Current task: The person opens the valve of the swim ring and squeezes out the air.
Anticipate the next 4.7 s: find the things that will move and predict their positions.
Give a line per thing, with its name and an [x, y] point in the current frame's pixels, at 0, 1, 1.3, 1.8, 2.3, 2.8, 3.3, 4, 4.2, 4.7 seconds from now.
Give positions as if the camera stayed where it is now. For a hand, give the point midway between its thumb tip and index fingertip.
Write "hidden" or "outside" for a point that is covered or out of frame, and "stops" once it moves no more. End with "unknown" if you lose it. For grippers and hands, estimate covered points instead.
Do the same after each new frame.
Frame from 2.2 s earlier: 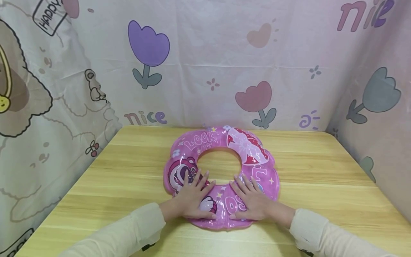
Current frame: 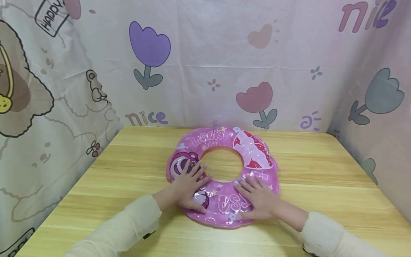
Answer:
right hand: [232, 202] [240, 190] stops

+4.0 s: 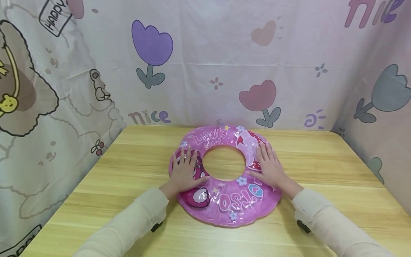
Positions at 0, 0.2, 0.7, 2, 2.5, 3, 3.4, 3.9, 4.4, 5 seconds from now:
pink inflatable swim ring: [225, 174] [225, 174] [225, 172] [225, 166] [225, 165] [225, 165] [225, 167] [225, 169] stops
right hand: [249, 160] [248, 160] [247, 161] [245, 162] [245, 162] [245, 163] [245, 163] [242, 162] [231, 178] [228, 194]

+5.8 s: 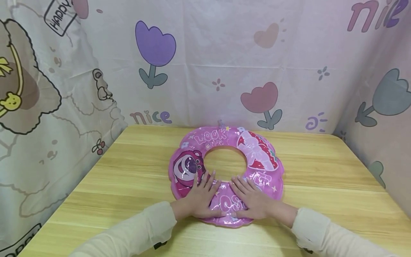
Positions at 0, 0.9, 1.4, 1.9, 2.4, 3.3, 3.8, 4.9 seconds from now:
right hand: [228, 200] [230, 196] [246, 185] [245, 187] [245, 188] [245, 187] [245, 186] [259, 174]

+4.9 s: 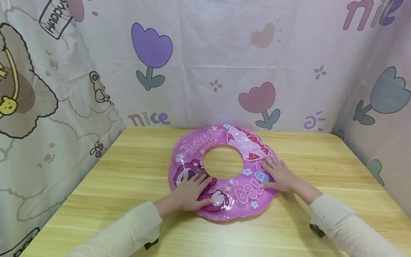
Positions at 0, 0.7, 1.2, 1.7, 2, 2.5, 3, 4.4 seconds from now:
pink inflatable swim ring: [225, 172] [227, 176] [227, 180] [227, 180] [227, 181] [226, 180] hidden [226, 177]
left hand: [209, 191] [217, 205] [220, 210] [206, 196] [202, 196] [202, 196] unknown
right hand: [258, 175] [264, 168] [261, 166] [238, 190] [235, 197] [234, 199] unknown

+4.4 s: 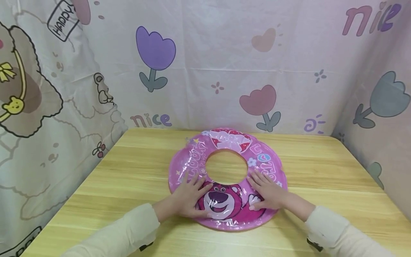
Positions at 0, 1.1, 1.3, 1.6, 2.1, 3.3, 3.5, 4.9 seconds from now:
left hand: [208, 201] [220, 217] [215, 207] [208, 191] [210, 194] unknown
right hand: [246, 194] [264, 179] [261, 178] [247, 188] [239, 198] unknown

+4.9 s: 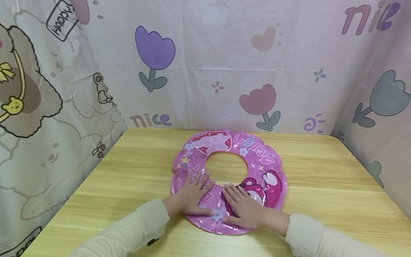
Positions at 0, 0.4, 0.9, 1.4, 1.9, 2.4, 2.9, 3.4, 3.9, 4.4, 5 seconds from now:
right hand: [218, 207] [219, 207] [237, 195] [244, 193] stops

